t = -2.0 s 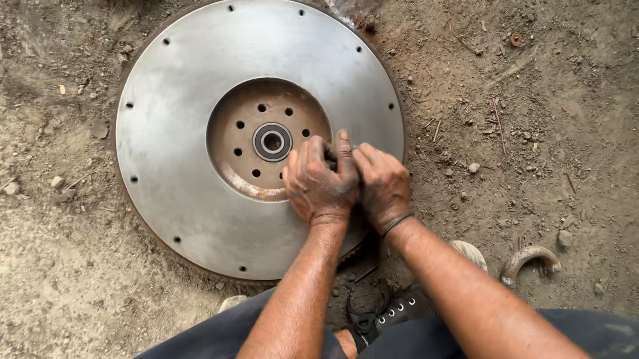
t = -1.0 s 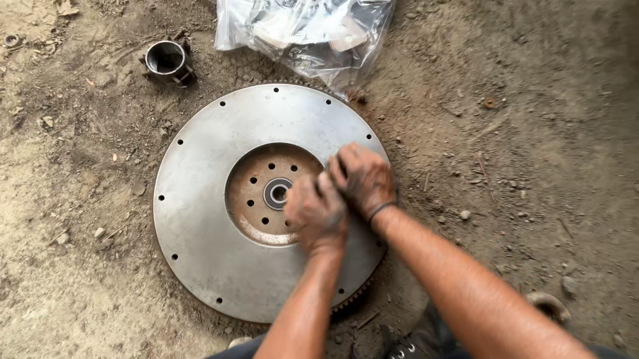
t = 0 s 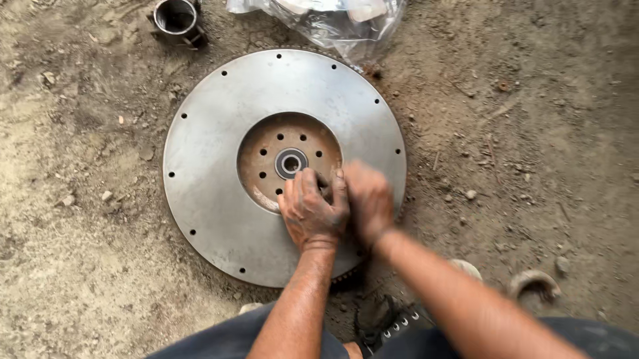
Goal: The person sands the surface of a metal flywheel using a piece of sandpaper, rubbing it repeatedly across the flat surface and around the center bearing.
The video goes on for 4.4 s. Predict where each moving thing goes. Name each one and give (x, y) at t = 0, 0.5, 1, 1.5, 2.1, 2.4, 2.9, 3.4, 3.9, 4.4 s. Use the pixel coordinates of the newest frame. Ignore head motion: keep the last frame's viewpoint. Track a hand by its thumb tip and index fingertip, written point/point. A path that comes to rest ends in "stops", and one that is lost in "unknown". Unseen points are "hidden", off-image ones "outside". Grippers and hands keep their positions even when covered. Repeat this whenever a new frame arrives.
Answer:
small folded piece of sandpaper: (344, 135) (336, 112) (353, 193) (354, 161) (365, 106) (358, 201) (365, 109) (365, 141) (356, 199) (359, 88)
right hand: (344, 180)/(345, 180) (336, 103)/(346, 109) (347, 182)/(356, 190) (348, 149)/(359, 159) (368, 93)/(375, 104) (354, 187)/(362, 196) (363, 97)/(371, 105) (361, 128)/(369, 141) (351, 185)/(360, 193) (361, 76)/(368, 87)

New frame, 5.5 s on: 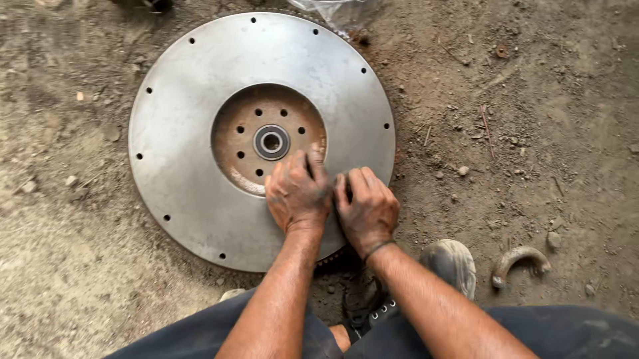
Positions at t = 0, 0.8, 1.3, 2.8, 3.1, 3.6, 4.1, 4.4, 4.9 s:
small folded piece of sandpaper: (346, 188) (338, 188) (330, 79) (317, 110) (335, 128) (319, 101) (296, 88) (283, 80) (325, 146)
left hand: (314, 146)/(309, 166) (318, 149)/(310, 169) (324, 144)/(308, 167) (321, 142)/(305, 162) (315, 141)/(307, 164) (314, 144)/(307, 165) (315, 141)/(308, 162) (320, 142)/(307, 163) (300, 145)/(301, 155)
right hand: (339, 176)/(350, 183) (330, 177)/(341, 182) (327, 68)/(338, 79) (306, 104)/(325, 110) (319, 122)/(336, 128) (311, 116)/(321, 105) (290, 103)/(295, 90) (275, 93)/(277, 82) (316, 157)/(320, 146)

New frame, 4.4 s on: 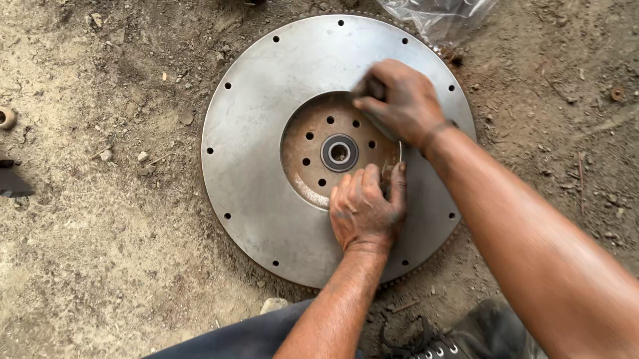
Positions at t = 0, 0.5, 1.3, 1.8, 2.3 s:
round steel flywheel: (338, 152) (338, 155) (339, 148) (341, 148) (317, 255)
small folded piece of sandpaper: (369, 90) (403, 168) (265, 168) (248, 213) (434, 244)
left hand: (399, 163)/(377, 181) (380, 164)/(373, 171) (238, 144)/(221, 132) (239, 143)/(225, 123) (287, 85)/(244, 72)
right hand: (358, 102)/(363, 91) (389, 177)/(397, 167) (258, 182)/(266, 171) (247, 224)/(250, 210) (418, 254)/(426, 240)

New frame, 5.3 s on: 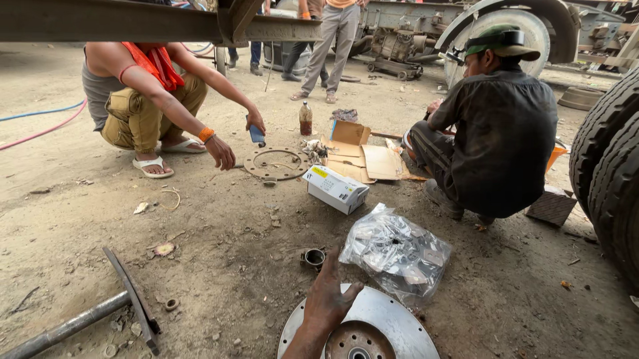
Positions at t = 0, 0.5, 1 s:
round steel flywheel: (357, 341) outside outside
left hand: (362, 288)/(339, 246) (363, 354)/(347, 344) outside/(346, 352)

